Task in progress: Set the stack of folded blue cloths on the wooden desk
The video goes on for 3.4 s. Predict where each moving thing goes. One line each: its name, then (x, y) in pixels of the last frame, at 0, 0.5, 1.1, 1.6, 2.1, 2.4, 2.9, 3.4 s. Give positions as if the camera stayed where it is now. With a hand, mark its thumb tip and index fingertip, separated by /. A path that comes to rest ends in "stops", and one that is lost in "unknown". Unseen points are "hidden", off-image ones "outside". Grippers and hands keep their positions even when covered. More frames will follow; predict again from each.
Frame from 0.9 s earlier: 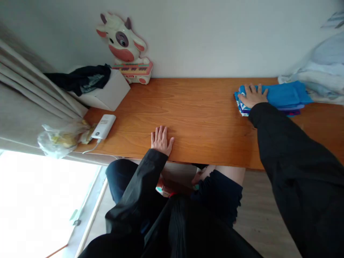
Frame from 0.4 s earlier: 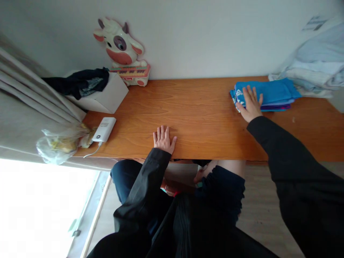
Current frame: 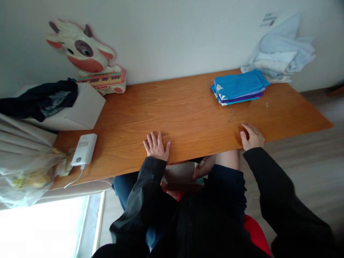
right hand: (242, 132)/(242, 124) (241, 132)/(241, 125) (252, 143)/(251, 139) (251, 171)/(253, 170) (241, 160)/(244, 163) (237, 154)/(242, 156) (237, 156)/(242, 161) (240, 154)/(245, 157)

